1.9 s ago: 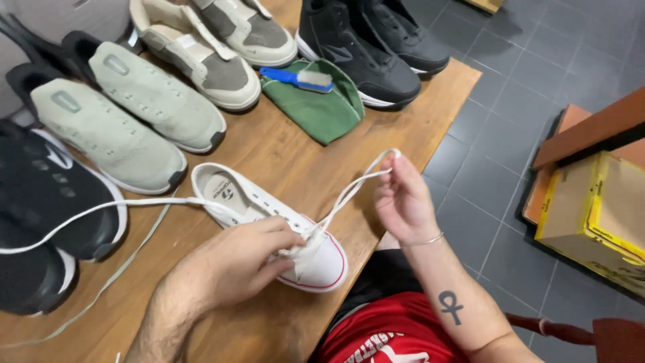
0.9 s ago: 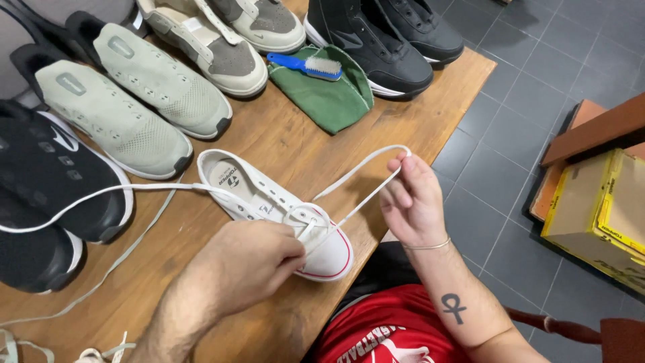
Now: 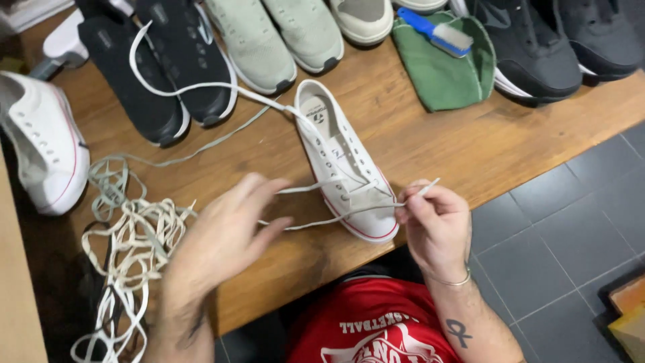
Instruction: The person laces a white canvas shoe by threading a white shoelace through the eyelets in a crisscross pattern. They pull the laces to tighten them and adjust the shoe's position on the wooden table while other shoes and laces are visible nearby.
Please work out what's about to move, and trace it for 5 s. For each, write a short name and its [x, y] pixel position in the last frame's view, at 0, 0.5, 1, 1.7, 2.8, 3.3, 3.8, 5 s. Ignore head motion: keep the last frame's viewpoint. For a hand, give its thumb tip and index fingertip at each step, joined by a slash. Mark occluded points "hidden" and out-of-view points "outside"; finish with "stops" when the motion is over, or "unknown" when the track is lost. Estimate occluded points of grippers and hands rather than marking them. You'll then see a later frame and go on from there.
white canvas shoe with red trim: [346, 166] [346, 166] [344, 160] [341, 169] [357, 157] [353, 153] [352, 152] [350, 149]
left hand: [288, 223]/[289, 189] [362, 211]/[368, 204] [359, 210]/[363, 208] [355, 220]/[357, 219] [350, 179]/[341, 184] [358, 181]/[354, 184] [353, 178]/[354, 183] [361, 178]/[362, 181]
right hand: [412, 201]/[412, 195] [385, 201]/[387, 195] [368, 214]/[368, 207] [369, 220]/[367, 213] [375, 198]/[379, 184] [377, 191]/[374, 177] stops

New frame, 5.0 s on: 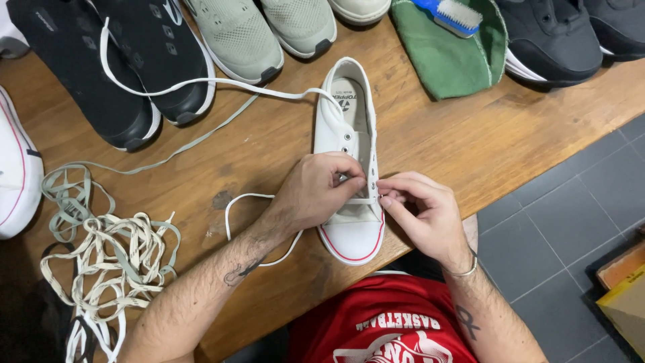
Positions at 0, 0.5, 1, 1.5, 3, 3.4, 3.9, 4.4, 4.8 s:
white canvas shoe with red trim: [349, 151] [349, 154] [348, 156] [348, 160] [353, 165] [356, 164] [351, 165] [342, 165] [346, 163]
white shoelace: [358, 201] [357, 201] [359, 202] [363, 195] [372, 191] [367, 193] [369, 192] [364, 198] [369, 195]
left hand: [361, 182]/[363, 186] [360, 183]/[362, 187] [365, 191]/[367, 192] [355, 193]/[349, 196] [354, 213]/[341, 214] [348, 210]/[337, 215] [352, 209]/[339, 205] [355, 186]/[352, 186] [342, 180]/[355, 184]
right hand: [381, 198]/[377, 186] [379, 199]/[375, 188] [376, 196]/[374, 186] [391, 184]/[387, 187] [583, 115]/[582, 122] [642, 96]/[636, 100] [494, 129]/[489, 115] [398, 169]/[408, 189] [473, 133]/[489, 168]

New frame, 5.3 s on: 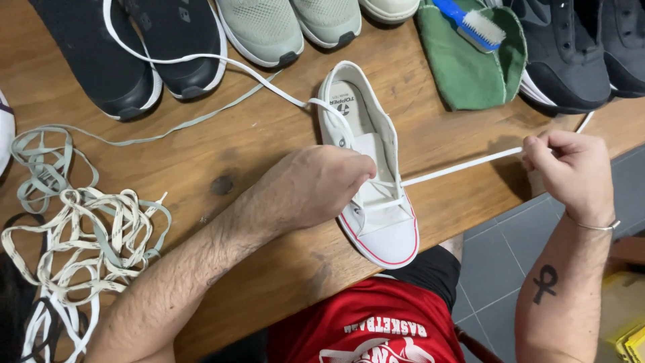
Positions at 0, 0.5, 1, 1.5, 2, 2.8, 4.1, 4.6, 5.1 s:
left hand: [355, 177]/[353, 184] [382, 161]/[384, 184] [361, 167]/[365, 180] [387, 181]/[384, 178] [384, 180]/[397, 169] [364, 170]/[372, 183] [359, 173]/[363, 149] [353, 174]/[363, 151] [372, 161]/[359, 166]
right hand: [532, 141]/[531, 169] [413, 185]/[411, 179] [420, 176]/[418, 191] [423, 174]/[422, 186] [409, 180]/[409, 189] [425, 174]/[422, 185] [474, 164]/[472, 177] [555, 126]/[555, 142] [490, 159]/[500, 150]

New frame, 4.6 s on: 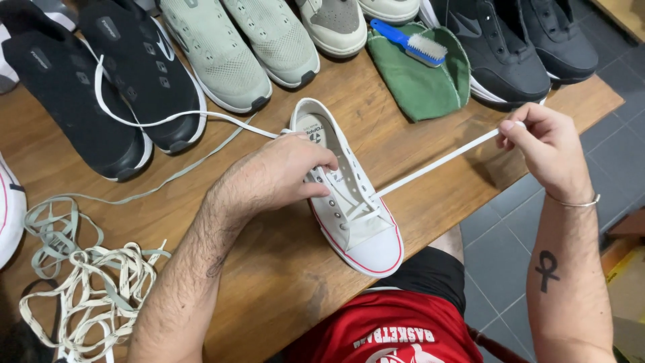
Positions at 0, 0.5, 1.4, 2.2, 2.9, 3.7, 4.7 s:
white canvas shoe with red trim: [346, 188] [349, 188] [346, 192] [344, 193] [341, 200] stops
white shoelace: [363, 211] [362, 209] [363, 215] [358, 215] [361, 195] [361, 213] [355, 209]
left hand: [327, 196]/[333, 174] [341, 182]/[332, 188] [357, 206]/[350, 197] [350, 195]/[346, 196] [354, 165]/[338, 183] [320, 138]/[311, 163] [326, 149]/[327, 168]
right hand: [501, 123]/[505, 136] [447, 162]/[454, 152] [398, 215]/[399, 203] [379, 234]/[385, 221] [374, 181]/[369, 192] [433, 137]/[434, 165] [443, 118]/[434, 130]

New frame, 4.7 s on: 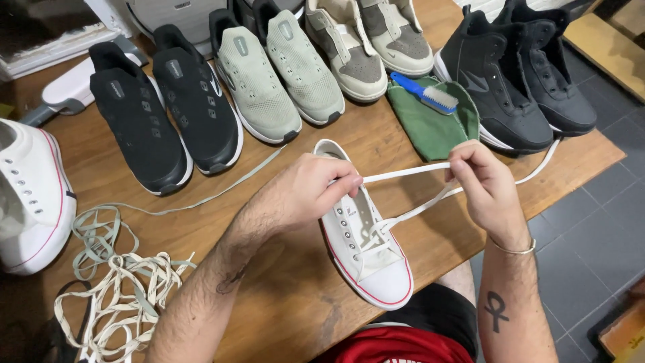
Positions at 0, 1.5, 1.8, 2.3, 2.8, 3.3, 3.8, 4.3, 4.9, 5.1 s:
white canvas shoe with red trim: [361, 226] [361, 226] [361, 226] [361, 226] [354, 216] [344, 216] [343, 215] [348, 214] [357, 215] [355, 217]
white shoelace: [375, 235] [377, 245] [373, 245] [373, 242] [366, 247] [362, 248] [359, 248] [362, 244] [366, 247] [365, 248]
left hand: [354, 179]/[353, 195] [392, 213]/[383, 224] [380, 222]/[369, 228] [372, 230]/[371, 232] [346, 257]/[358, 225] [345, 259]/[346, 232] [348, 257]/[347, 231] [349, 247]/[335, 254] [311, 263]/[293, 272] [280, 267]/[265, 282]
right hand: [456, 159]/[448, 170] [394, 219]/[387, 202] [385, 232]/[380, 226] [377, 234]/[371, 228] [373, 242]/[372, 240] [362, 241]/[363, 242] [353, 242]/[352, 243] [362, 242]/[359, 237] [377, 249]/[374, 240] [379, 247]/[378, 237]

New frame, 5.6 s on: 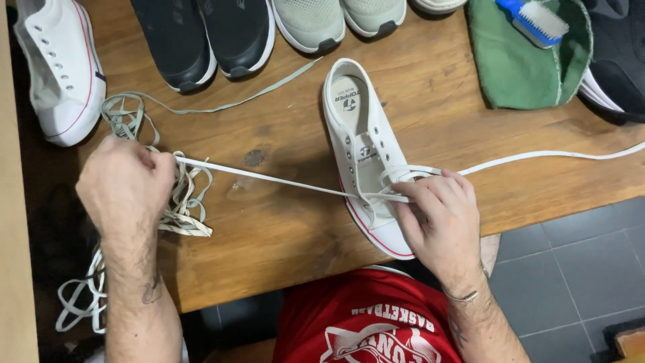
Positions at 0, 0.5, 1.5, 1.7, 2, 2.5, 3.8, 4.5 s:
white canvas shoe with red trim: [370, 161] [364, 157] [375, 159] [372, 157] [370, 155] [369, 151] [367, 151] [359, 149]
left hand: [158, 158]/[154, 170] [345, 201]/[339, 192] [183, 128]/[161, 125] [294, 171]/[283, 151] [357, 201]/[345, 200] [321, 197]/[314, 206] [354, 198]/[349, 218] [348, 198]/[340, 210]
right hand: [398, 199]/[397, 189] [387, 199]/[396, 178] [400, 203]/[418, 167] [400, 200]/[415, 167] [396, 202]/[409, 168] [396, 198]/[410, 166] [396, 197]/[396, 177] [367, 190]/[361, 165]

